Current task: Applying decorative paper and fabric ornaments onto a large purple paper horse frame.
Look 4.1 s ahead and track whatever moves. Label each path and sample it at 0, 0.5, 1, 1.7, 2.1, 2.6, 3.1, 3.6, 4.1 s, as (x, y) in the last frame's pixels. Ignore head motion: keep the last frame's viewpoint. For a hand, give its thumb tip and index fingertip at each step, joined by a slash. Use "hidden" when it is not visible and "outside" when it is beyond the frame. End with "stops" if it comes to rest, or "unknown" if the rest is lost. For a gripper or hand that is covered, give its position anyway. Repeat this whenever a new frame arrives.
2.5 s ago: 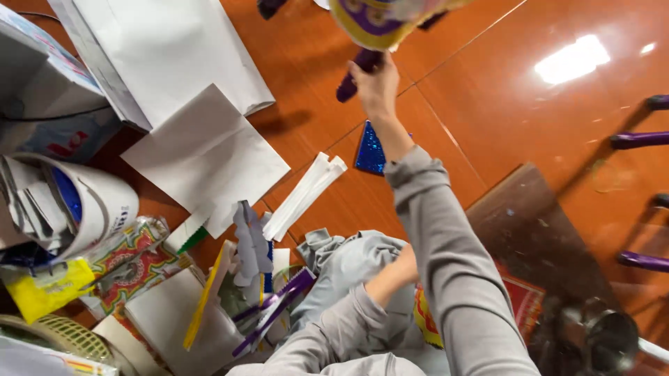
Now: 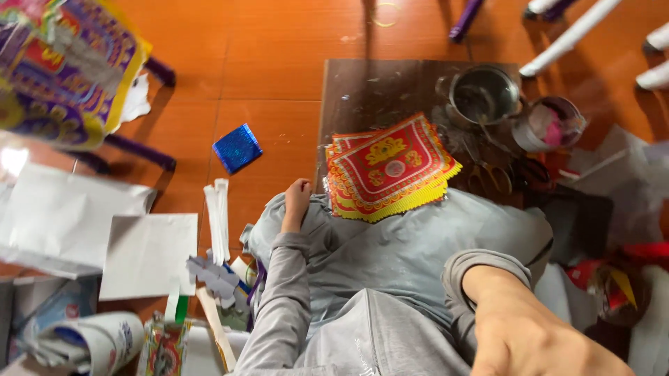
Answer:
plain purple paper horse: (512, 5) (512, 5) (512, 5) outside outside outside outside (333, 64) (351, 78)
left hand: (309, 181)/(309, 179) (315, 169)/(312, 175) (347, 161)/(340, 165) (346, 159)/(341, 161) (345, 158)/(340, 160) (343, 159)/(339, 161) (353, 172)/(343, 172) (288, 170)/(272, 160) (285, 153)/(271, 140)

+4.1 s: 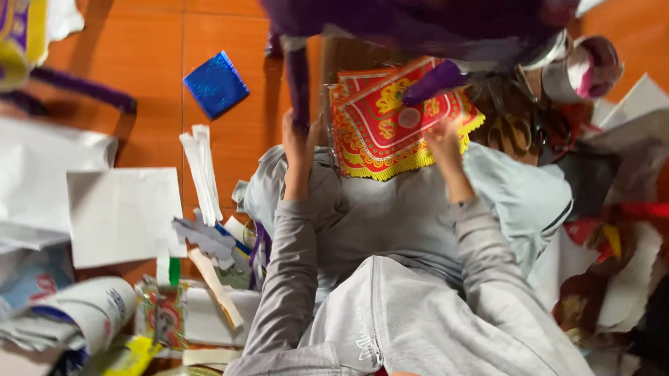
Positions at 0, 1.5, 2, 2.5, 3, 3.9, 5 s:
plain purple paper horse: (418, 26) (415, 28) (419, 30) (389, 29) outside stops
left hand: (317, 123)/(300, 108) outside (244, 11)/(232, 0) outside (318, 131)/(318, 131) (337, 133)/(334, 130) (338, 183)/(340, 181)
right hand: (420, 132)/(429, 121) (434, 101)/(436, 96) (438, 101)/(439, 97) (434, 86)/(441, 74) (384, 156)/(395, 137) (397, 140)/(401, 133) (563, 171)/(590, 160)

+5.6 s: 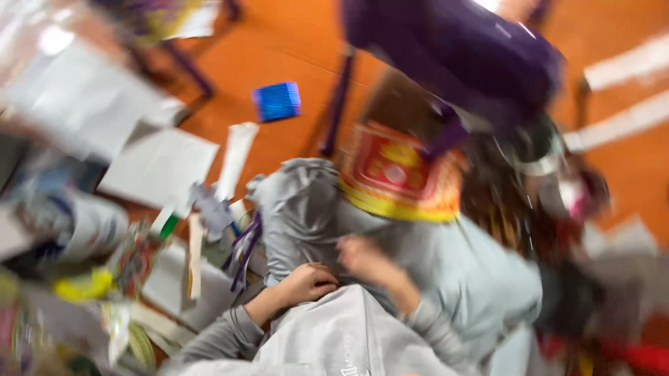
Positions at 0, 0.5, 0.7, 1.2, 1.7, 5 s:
left hand: (331, 286)/(335, 281) (281, 234)/(279, 227) (262, 230)/(264, 224) (212, 260)/(202, 262) (213, 268)/(219, 266) (324, 216)/(323, 213)
right hand: (345, 257)/(343, 243) (369, 238)/(370, 235) (375, 230)/(376, 229) (384, 228)/(385, 227) (385, 225)/(386, 227) (508, 304)/(521, 291)

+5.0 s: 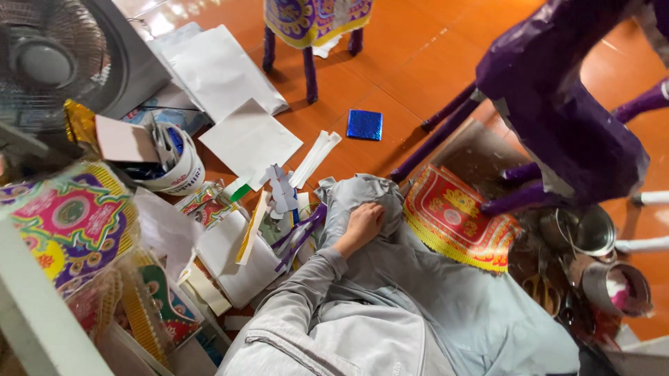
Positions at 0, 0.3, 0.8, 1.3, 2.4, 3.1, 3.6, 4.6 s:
left hand: (383, 215)/(383, 212) (383, 212)/(380, 214) (397, 220)/(394, 218) (400, 222)/(398, 221) (399, 218)/(398, 218) (391, 215)/(392, 214) (289, 215)/(286, 207) (271, 227)/(273, 226)
right hand: (536, 359)/(553, 351) outside outside outside outside (521, 288)/(526, 279) (451, 259)/(453, 258) (450, 255)/(453, 252)

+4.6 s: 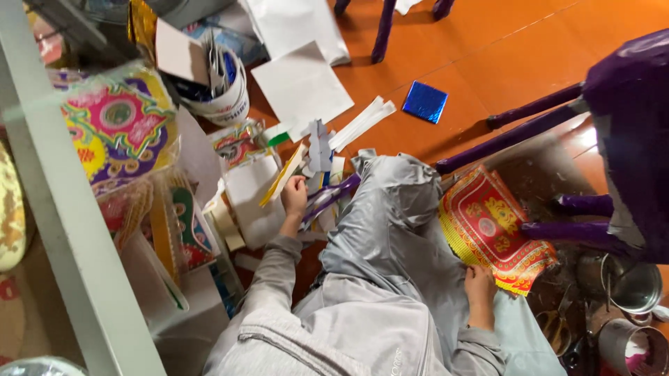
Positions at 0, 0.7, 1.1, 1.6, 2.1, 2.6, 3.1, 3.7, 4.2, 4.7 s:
left hand: (302, 178)/(304, 177) (300, 177)/(303, 175) (294, 175)/(296, 172) (274, 181)/(267, 181) (277, 187)/(275, 186) (276, 189)/(274, 187) (275, 187)/(275, 185) (276, 183)/(275, 182) stops
right hand: (468, 265)/(471, 263) (468, 265)/(470, 264) (470, 265)/(471, 264) (472, 262)/(474, 260) (478, 260)/(479, 258) (477, 258)/(478, 256) (478, 258)/(479, 256) (476, 256)/(476, 254) (473, 255)/(475, 252) (469, 252)/(472, 256)

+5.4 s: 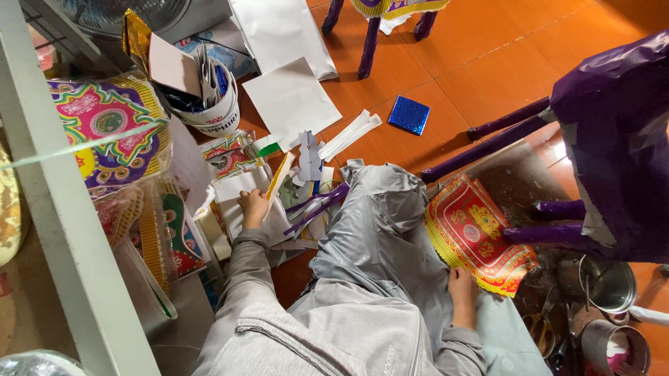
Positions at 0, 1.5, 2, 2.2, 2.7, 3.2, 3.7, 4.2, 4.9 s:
left hand: (265, 192)/(262, 190) (254, 185)/(254, 179) (249, 179)/(250, 177) (234, 194)/(237, 187) (250, 188)/(252, 183) (283, 202)/(268, 191) (269, 203)/(262, 190) (271, 193)/(269, 194) (290, 196)/(289, 192)
right hand: (451, 266)/(454, 269) (447, 269)/(449, 271) (453, 275)/(455, 281) (454, 270)/(457, 276) (451, 254)/(453, 258) (456, 239)/(457, 242) (453, 240)/(453, 240) (455, 245)/(454, 246) (456, 268)/(456, 271)

